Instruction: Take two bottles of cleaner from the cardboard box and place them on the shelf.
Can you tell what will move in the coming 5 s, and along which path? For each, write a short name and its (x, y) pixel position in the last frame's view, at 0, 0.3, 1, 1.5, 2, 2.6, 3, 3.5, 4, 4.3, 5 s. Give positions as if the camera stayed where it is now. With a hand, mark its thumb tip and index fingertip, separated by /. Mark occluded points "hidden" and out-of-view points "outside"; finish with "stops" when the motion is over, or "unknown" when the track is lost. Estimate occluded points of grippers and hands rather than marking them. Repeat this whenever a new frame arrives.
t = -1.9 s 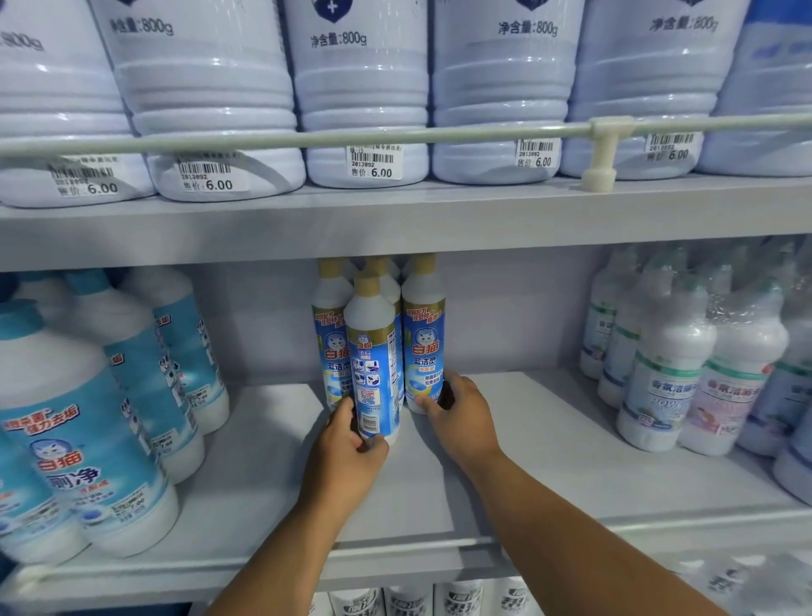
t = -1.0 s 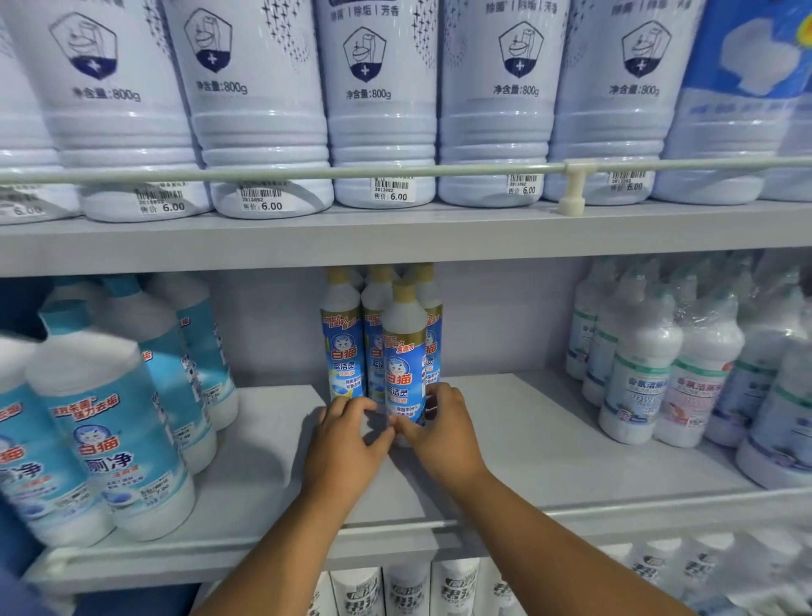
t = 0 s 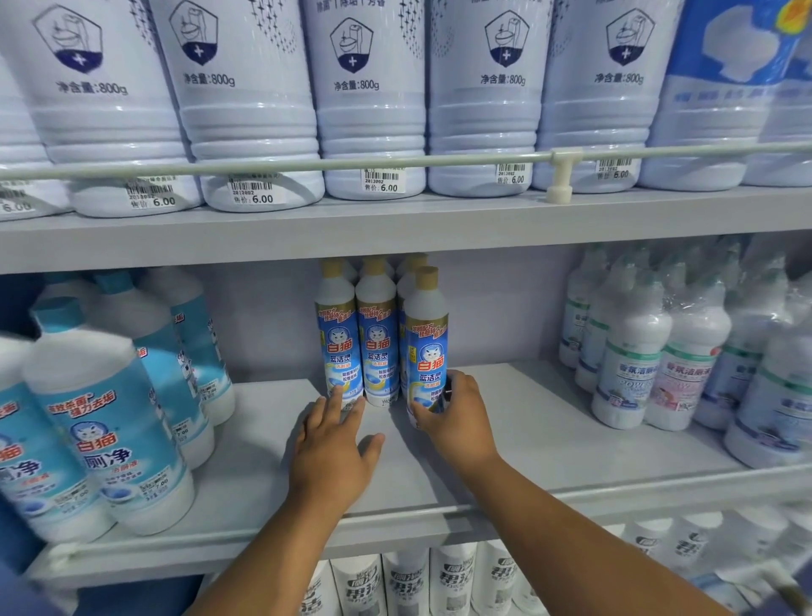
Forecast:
left hand: (379, 428)/(358, 390) (380, 427)/(357, 388) (392, 474)/(366, 421) outside/(431, 597) outside outside outside outside outside outside outside
right hand: (409, 399)/(434, 375) (409, 399)/(435, 375) (426, 459)/(447, 411) outside/(528, 615) outside outside outside outside outside outside outside

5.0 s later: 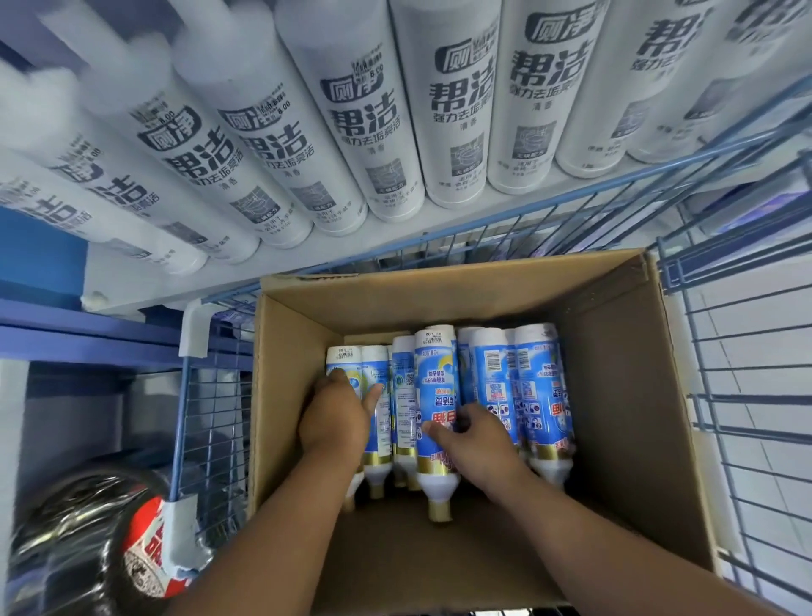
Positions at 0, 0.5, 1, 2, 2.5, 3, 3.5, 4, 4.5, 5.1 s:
blue-label cleaner bottle with gold cap: (344, 406) (345, 431) (355, 438) (405, 451) (351, 435) outside outside outside outside hidden
blue-label cleaner bottle with gold cap: (436, 414) (440, 412) (444, 418) (489, 434) (448, 435) hidden hidden hidden hidden hidden
left hand: (376, 381)/(338, 383) (384, 357)/(354, 352) (392, 378)/(370, 359) (419, 419)/(399, 418) unknown
right hand: (424, 420)/(440, 413) (432, 414)/(446, 408) (435, 421)/(449, 415) (473, 476)/(505, 454) unknown

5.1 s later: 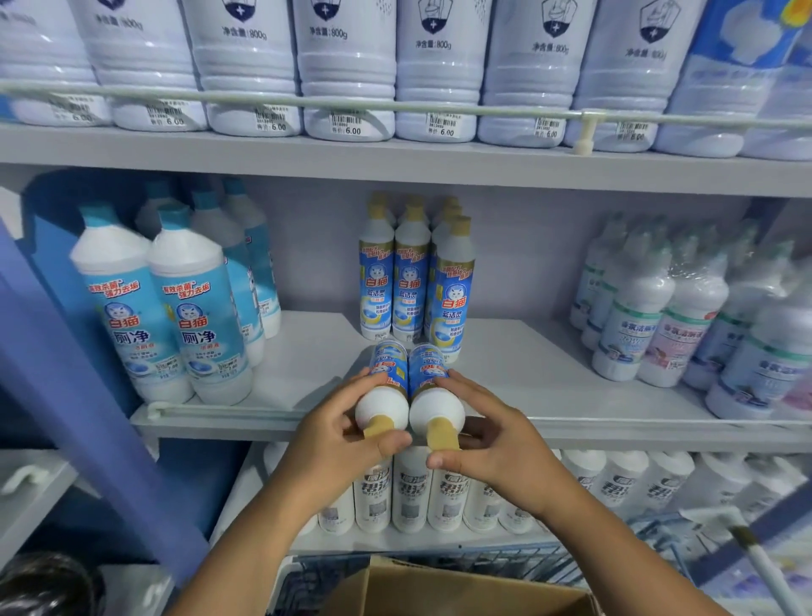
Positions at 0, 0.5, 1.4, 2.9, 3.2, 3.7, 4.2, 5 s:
blue-label cleaner bottle with gold cap: (384, 394) (379, 323) (373, 302) (371, 302) (371, 301) (375, 296) (377, 290) (376, 289)
blue-label cleaner bottle with gold cap: (434, 394) (421, 329) (412, 310) (411, 306) (410, 303) (413, 296) (416, 291) (414, 289)
left hand: (414, 443)/(391, 375) (398, 253)/(390, 271) (380, 359)/(375, 329) (380, 350)/(365, 327) (376, 353)/(366, 330) (381, 345)/(365, 327) (385, 337)/(366, 321) (379, 327)/(343, 311)
right hand: (424, 463)/(431, 379) (427, 248)/(417, 279) (397, 356)/(412, 325) (397, 353)/(417, 330) (395, 350)/(419, 334) (402, 343)/(420, 341) (412, 339)/(423, 347) (410, 340)/(424, 344)

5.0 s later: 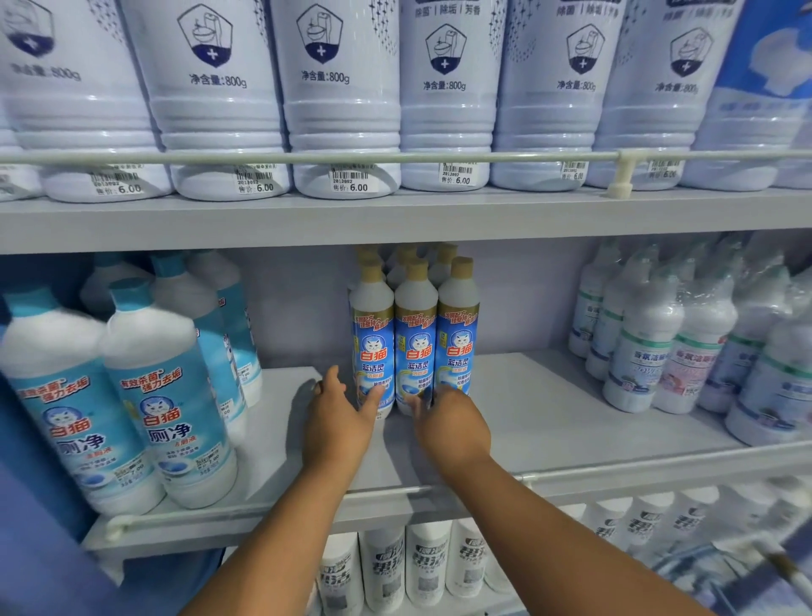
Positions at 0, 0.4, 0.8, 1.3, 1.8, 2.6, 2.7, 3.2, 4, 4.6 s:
blue-label cleaner bottle with gold cap: (415, 339) (416, 279) stops
blue-label cleaner bottle with gold cap: hidden hidden outside outside outside outside outside outside outside (482, 565)
left hand: (380, 385)/(336, 369) (392, 444)/(369, 403) (475, 603)/(435, 543) outside outside outside outside outside outside (460, 498)/(458, 463)
right hand: (416, 396)/(431, 397) (429, 465)/(439, 412) outside/(526, 534) outside outside outside outside outside outside (522, 538)/(498, 545)

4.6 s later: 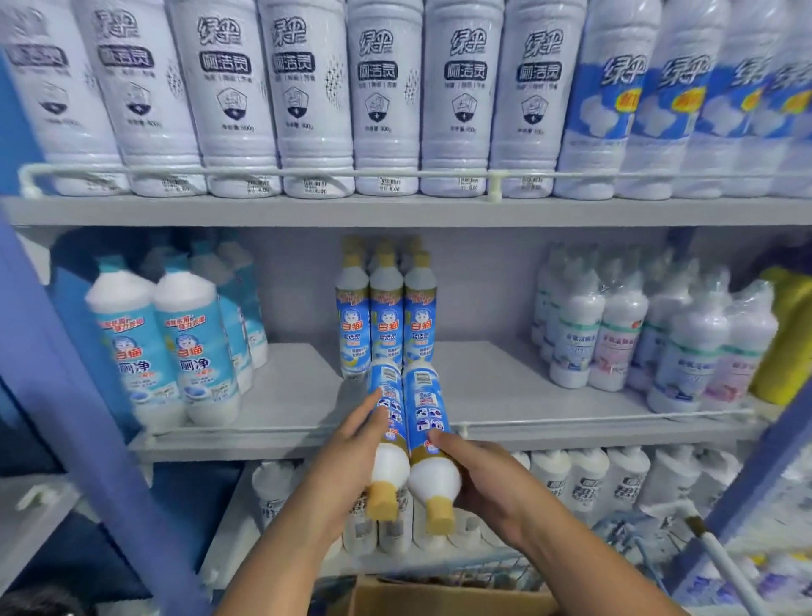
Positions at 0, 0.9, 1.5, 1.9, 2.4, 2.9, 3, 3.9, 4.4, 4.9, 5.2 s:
blue-label cleaner bottle with gold cap: (387, 434) (386, 404) (381, 337) (380, 334) (382, 334) stops
blue-label cleaner bottle with gold cap: (429, 441) (418, 375) (417, 334) (416, 330) (421, 325) (424, 328) stops
left hand: (386, 406)/(390, 385) (408, 467)/(399, 397) (377, 301)/(376, 302) (385, 325)/(377, 319) (399, 378)/(378, 363) (401, 386)/(383, 366) (400, 385)/(385, 367) (393, 380)/(381, 366) (395, 381)/(379, 369) (404, 396)/(375, 365) (428, 453)/(398, 420)
right hand: (427, 435)/(418, 448) (432, 393)/(426, 380) (418, 305)/(416, 302) (412, 339)/(421, 322) (410, 378)/(423, 354) (412, 374)/(429, 355) (412, 376)/(430, 354) (413, 374)/(434, 354) (411, 375)/(432, 356) (436, 404)/(456, 378) (466, 470)/(473, 422)

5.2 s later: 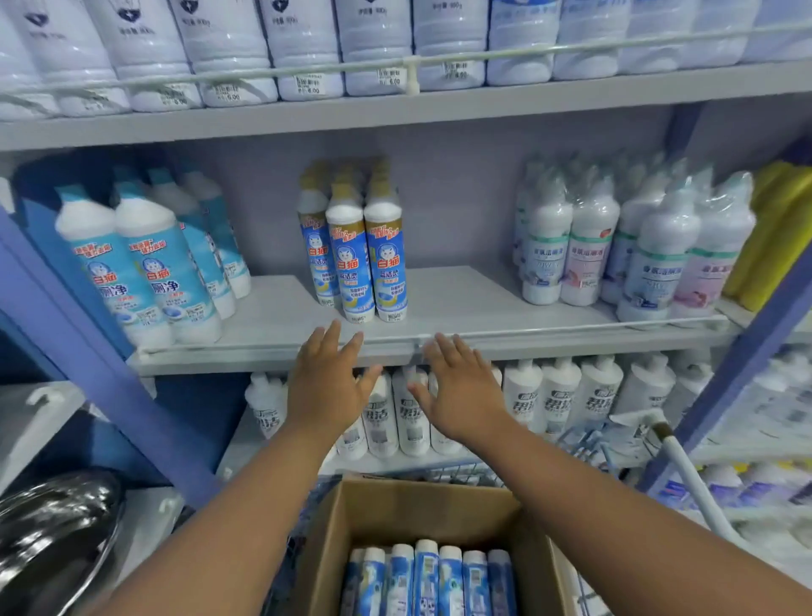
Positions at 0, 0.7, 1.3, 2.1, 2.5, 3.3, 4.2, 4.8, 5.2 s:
blue-label cleaner bottle with gold cap: (369, 583) (369, 583) (369, 583) (376, 533) (378, 531) (388, 484) (304, 426) (266, 350) (264, 335)
blue-label cleaner bottle with gold cap: (398, 582) (398, 582) (398, 582) (396, 597) (401, 591) (423, 574) (378, 422) (348, 357) (347, 345)
left hand: (378, 363)/(356, 337) (415, 561)/(393, 524) (396, 605)/(366, 579) outside outside (398, 556)/(385, 582) (327, 397)/(334, 419) (297, 322)/(296, 320) (295, 315)/(308, 315)
right hand: (413, 378)/(428, 338) (453, 577)/(470, 535) outside outside outside (426, 584)/(413, 604) (390, 421)/(366, 438) (347, 340)/(336, 361) (346, 325)/(348, 314)

